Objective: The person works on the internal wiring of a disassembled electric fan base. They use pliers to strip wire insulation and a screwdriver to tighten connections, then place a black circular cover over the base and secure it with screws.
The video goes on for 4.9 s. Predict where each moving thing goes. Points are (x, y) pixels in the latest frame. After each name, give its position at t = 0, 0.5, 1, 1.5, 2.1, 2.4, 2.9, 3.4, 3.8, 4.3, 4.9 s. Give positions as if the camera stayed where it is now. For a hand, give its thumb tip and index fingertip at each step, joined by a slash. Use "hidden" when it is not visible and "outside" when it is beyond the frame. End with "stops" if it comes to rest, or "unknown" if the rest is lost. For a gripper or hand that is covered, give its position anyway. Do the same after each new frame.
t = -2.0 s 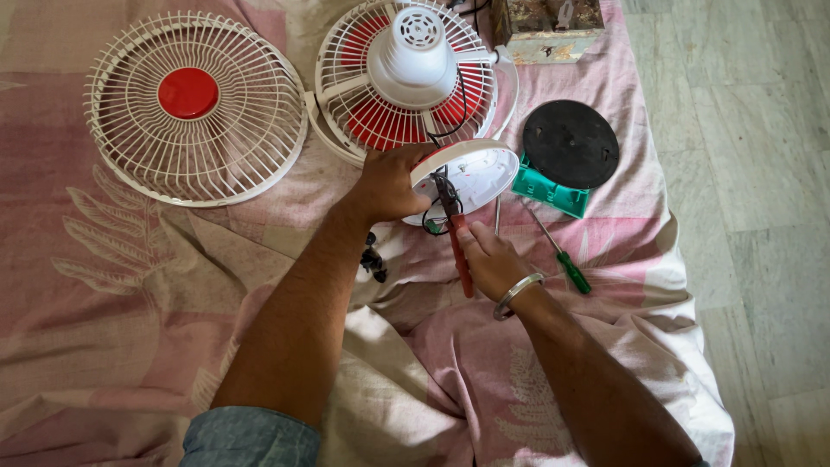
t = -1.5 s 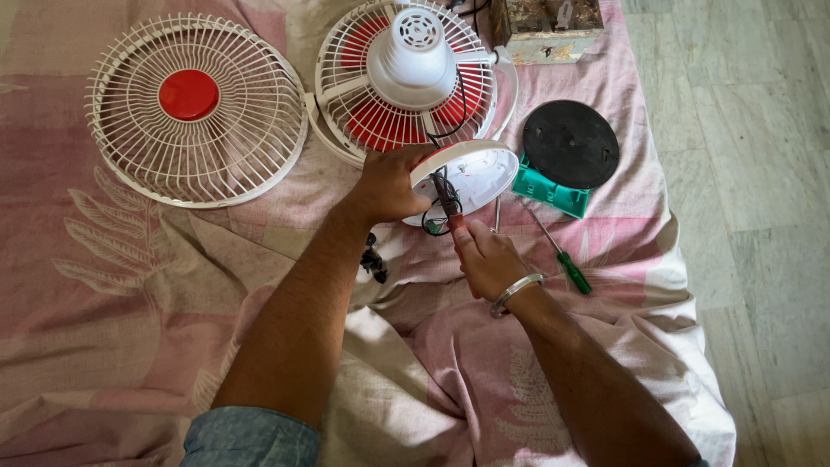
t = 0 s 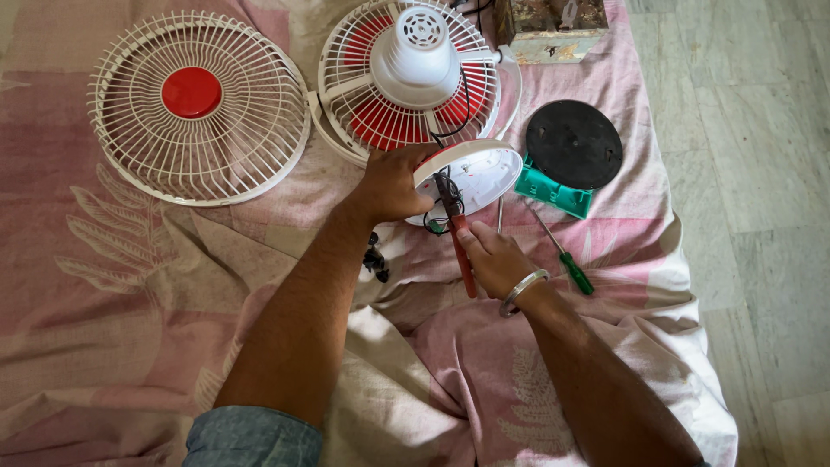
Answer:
red-handled pliers: (459, 231) (460, 224) (452, 239) (455, 229) (447, 247) (444, 235) (451, 234) (456, 229) stops
right hand: (463, 229)/(467, 239) (477, 213)/(470, 240) (463, 239)/(450, 247) (464, 226)/(450, 240) (466, 238)/(442, 253) (463, 241)/(446, 242) (465, 234)/(452, 243) (466, 227)/(451, 234) (468, 225)/(453, 236) (467, 224)/(441, 235) (470, 222)/(451, 232)

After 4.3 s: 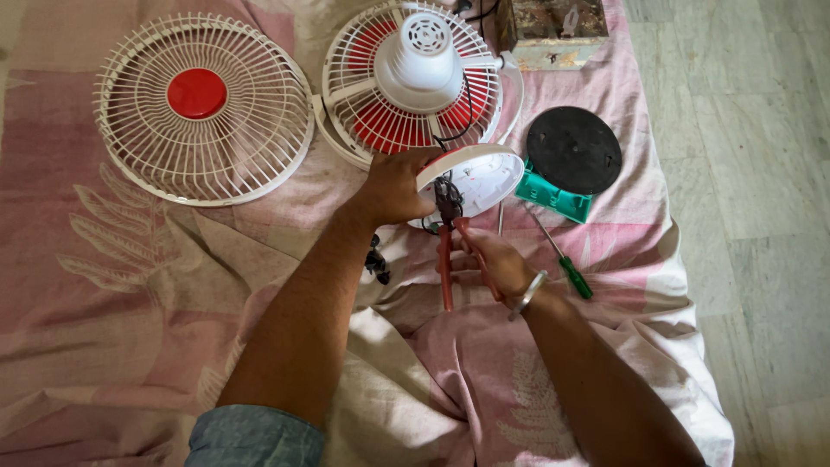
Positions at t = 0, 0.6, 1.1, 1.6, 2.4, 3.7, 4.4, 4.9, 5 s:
red-handled pliers: (454, 231) (456, 231) (458, 227) (457, 232) (457, 232) (458, 232) (463, 257) (486, 279) (484, 280)
table fan with round white base: (473, 180) (473, 179) (472, 181) (474, 179) (473, 180) (476, 180) (490, 187) (499, 229) (499, 229)
left hand: (436, 204)/(445, 166) (430, 205)/(445, 160) (434, 201)/(445, 160) (431, 200)/(446, 161) (428, 204)/(445, 160) (433, 203)/(446, 159) (439, 206)/(448, 145) (403, 267)/(392, 203) (400, 284)/(387, 227)
right hand: (467, 228)/(442, 238) (470, 226)/(451, 235) (471, 216)/(447, 235) (467, 227)/(449, 234) (466, 222)/(450, 234) (467, 220)/(446, 232) (470, 243)/(451, 258) (484, 287)/(490, 282) (483, 285)/(492, 282)

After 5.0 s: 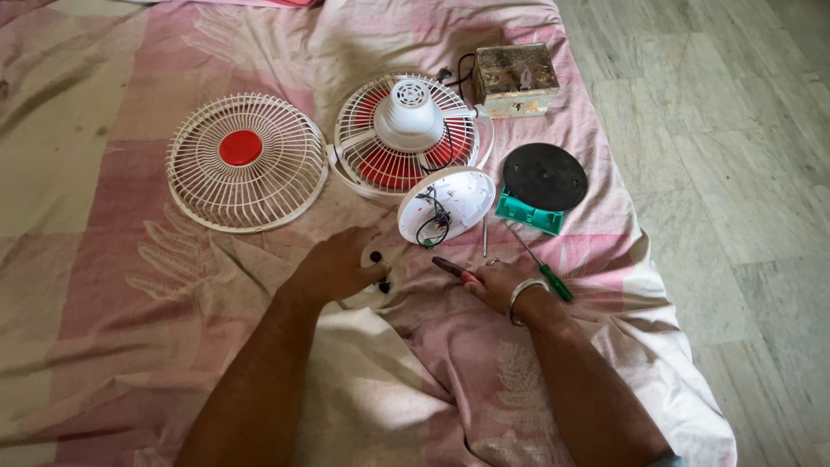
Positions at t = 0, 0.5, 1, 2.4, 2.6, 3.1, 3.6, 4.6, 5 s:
black circular cover: (545, 176) (545, 176) (545, 176) (543, 177) (556, 165) (505, 181) (438, 240) (446, 220) (442, 218)
table fan with round white base: (446, 206) (446, 206) (446, 206) (446, 206) (446, 206) (446, 206) (446, 206) (438, 191) (439, 181)
left hand: (386, 270)/(377, 228) (365, 269)/(366, 249) (377, 272)/(377, 264) (398, 267)/(382, 252) (395, 266)/(381, 246) (396, 238)/(388, 220) (383, 230)/(385, 216) (396, 240)/(390, 215) (396, 240)/(390, 219)
right hand: (466, 282)/(477, 283) (471, 284)/(486, 290) (470, 288)/(476, 285) (564, 204)/(572, 200) (580, 196)/(586, 189) (552, 213)/(561, 203) (486, 233)/(487, 222) (497, 221)/(502, 212) (491, 221)/(490, 211)

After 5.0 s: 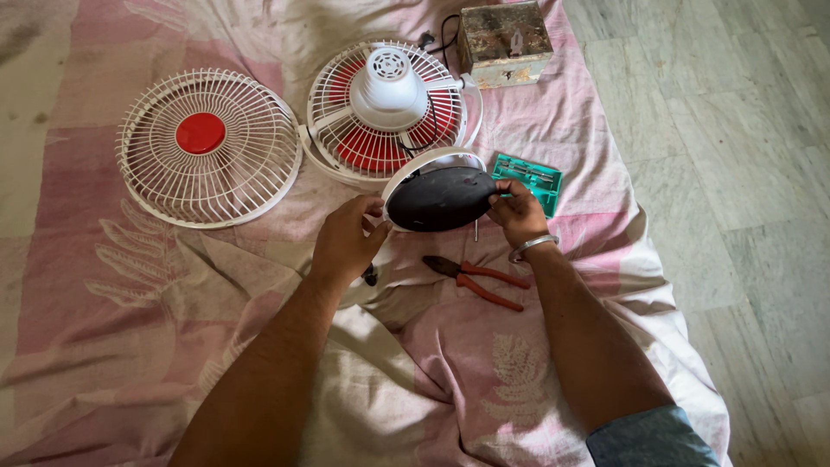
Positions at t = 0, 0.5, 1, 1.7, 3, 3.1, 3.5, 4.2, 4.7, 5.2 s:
left hand: (390, 227)/(382, 204) (390, 227)/(383, 204) (390, 224)/(381, 203) (397, 216)/(391, 184) (401, 213)/(390, 185) (397, 212)/(387, 185) (385, 208)/(377, 180) stops
right hand: (492, 200)/(491, 189) (489, 199)/(486, 189) (487, 187)/(488, 180) (486, 182)/(495, 178) (475, 186)/(484, 168) (475, 185)/(484, 167) (468, 190)/(478, 172) stops

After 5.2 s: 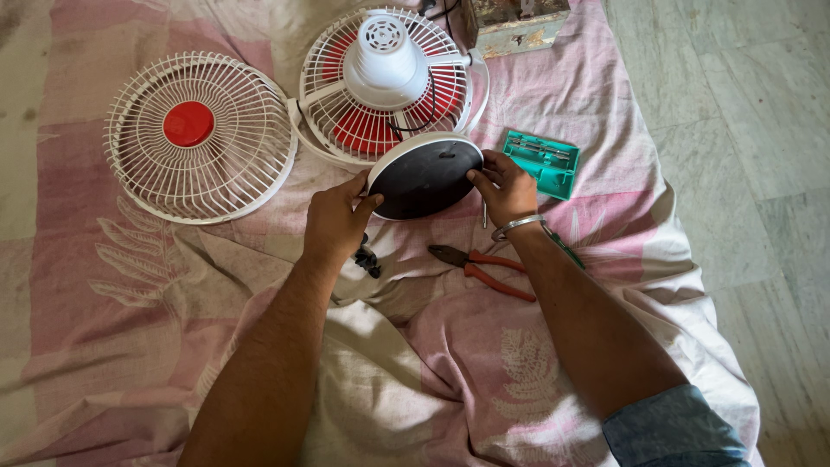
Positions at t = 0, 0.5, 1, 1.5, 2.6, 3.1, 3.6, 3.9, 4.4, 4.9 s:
black circular cover: (425, 179) (428, 179) (426, 178) (427, 177) (424, 178) (423, 172) (435, 156) (438, 153) stops
small black rubber foot with screw: hidden hidden hidden hidden hidden (415, 201) (416, 171) stops
left hand: (381, 197)/(377, 167) (383, 198)/(377, 167) (405, 196)/(385, 172) (400, 181)/(385, 164) (402, 189)/(385, 170) (402, 189)/(384, 170) (413, 184)/(399, 162) stops
right hand: (470, 172)/(479, 154) (470, 174)/(485, 156) (470, 173)/(484, 154) (469, 172)/(485, 154) (374, 277)/(381, 269) (413, 214)/(412, 200) (417, 176)/(418, 167) (415, 172)/(419, 164) (417, 172)/(424, 170) (418, 174)/(428, 172)

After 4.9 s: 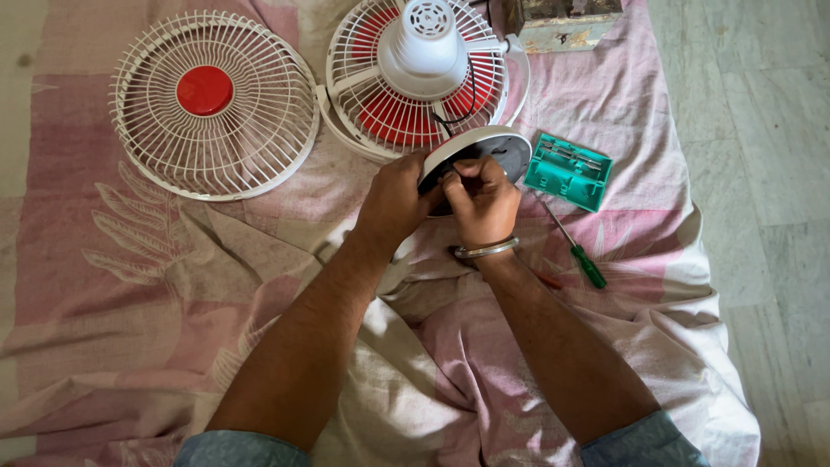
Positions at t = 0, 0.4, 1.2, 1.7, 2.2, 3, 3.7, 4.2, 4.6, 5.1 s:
black circular cover: (480, 153) (481, 150) (481, 150) (480, 149) (481, 149) (480, 149) (475, 177) (477, 175) stops
green-handled screwdriver: (576, 249) (576, 249) (576, 249) (576, 249) (576, 249) (576, 249) (576, 249) (594, 249) (507, 250) (498, 239)
left hand: (447, 185)/(437, 156) (446, 186)/(436, 156) (449, 185)/(438, 153) (450, 186)/(439, 156) (450, 184)/(437, 159) (450, 184)/(441, 158) (450, 187)/(438, 160) (452, 184)/(427, 171) (454, 180)/(425, 169) (456, 180)/(431, 164)
right hand: (451, 173)/(461, 172) (453, 172)/(460, 172) (453, 170)/(458, 165) (458, 171)/(463, 163) (459, 168)/(464, 161) (456, 172)/(467, 168) (589, 257)/(607, 244) (597, 253)/(608, 259) (521, 261)/(524, 242) (508, 247)/(512, 234)

